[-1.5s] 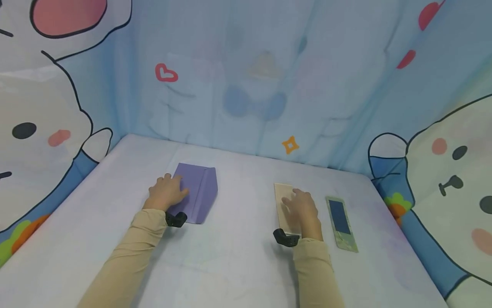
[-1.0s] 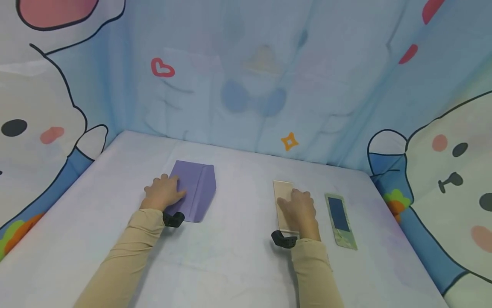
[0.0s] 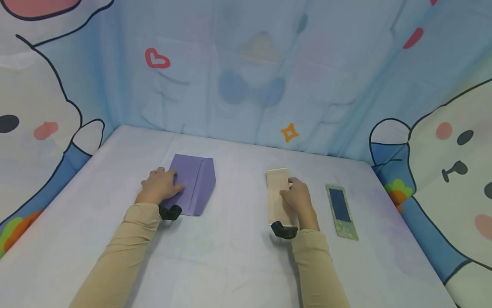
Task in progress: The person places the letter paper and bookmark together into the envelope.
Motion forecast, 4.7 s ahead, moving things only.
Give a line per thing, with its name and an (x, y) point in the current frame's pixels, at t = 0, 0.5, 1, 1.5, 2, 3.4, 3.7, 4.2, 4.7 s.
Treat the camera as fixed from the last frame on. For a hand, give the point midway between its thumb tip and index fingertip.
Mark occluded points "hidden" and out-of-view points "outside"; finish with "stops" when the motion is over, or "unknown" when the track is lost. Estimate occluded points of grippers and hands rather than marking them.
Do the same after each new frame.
cream folded letter paper: (280, 198) (279, 198) (277, 198) (277, 198) (276, 198) (272, 196) (272, 194) (267, 193) (265, 190)
left hand: (195, 178) (199, 180) (199, 179) (205, 181) stops
right hand: (298, 184) (298, 184) (298, 186) (297, 186) (297, 187) (294, 185) (294, 183) (290, 182) (288, 180)

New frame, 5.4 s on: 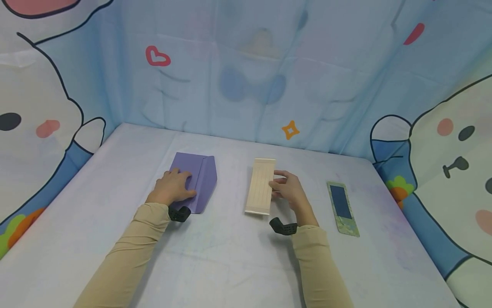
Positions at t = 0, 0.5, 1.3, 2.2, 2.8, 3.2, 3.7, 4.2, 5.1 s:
cream folded letter paper: (261, 186) (254, 184) (242, 184) (232, 181) (224, 182) (221, 183) (217, 186) (217, 187) (213, 186)
right hand: (284, 176) (278, 173) (267, 174) (257, 173) (250, 177) (245, 182) (241, 183) (244, 178) (238, 183)

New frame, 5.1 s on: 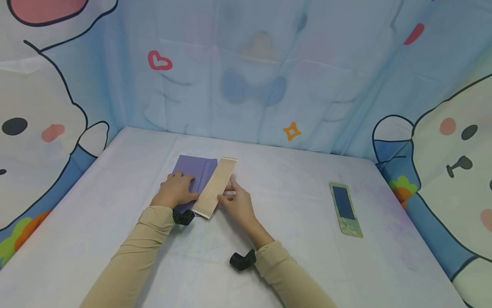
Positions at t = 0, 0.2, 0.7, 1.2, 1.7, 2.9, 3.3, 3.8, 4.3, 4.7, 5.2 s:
right hand: (240, 184) (238, 185) (235, 190) (233, 192) (229, 193) (218, 203) (217, 202) (217, 201) (221, 193) (226, 188) (235, 180)

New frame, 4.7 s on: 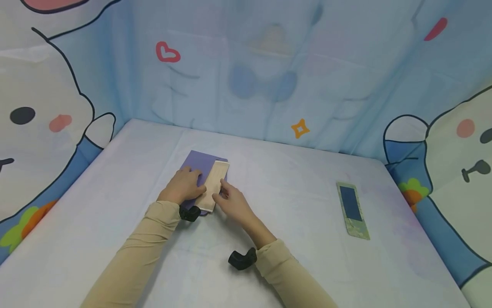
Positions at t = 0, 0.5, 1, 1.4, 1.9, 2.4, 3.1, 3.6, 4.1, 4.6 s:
right hand: (232, 185) (241, 177) (249, 163) (250, 158) (251, 155) (246, 158) (242, 173) (237, 180) (231, 187) (237, 175)

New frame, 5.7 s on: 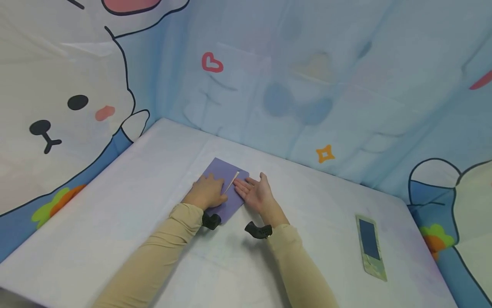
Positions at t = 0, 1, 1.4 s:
right hand: (267, 175) (262, 177) (254, 189)

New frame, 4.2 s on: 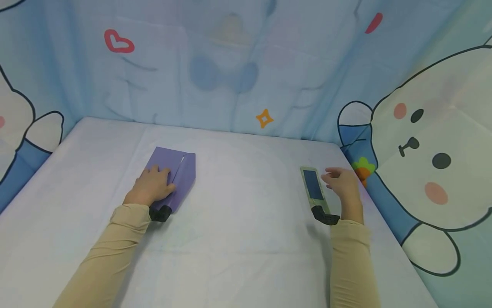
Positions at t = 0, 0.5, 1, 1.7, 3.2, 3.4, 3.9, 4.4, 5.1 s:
green and navy bookmark: (314, 190) (314, 190) (315, 191) (314, 190) (311, 188) (309, 187) (302, 184) (286, 177) (265, 173)
right hand: (335, 172) (334, 183) (330, 186) (328, 188) (327, 181) (325, 180) (319, 176) (306, 170) (287, 165)

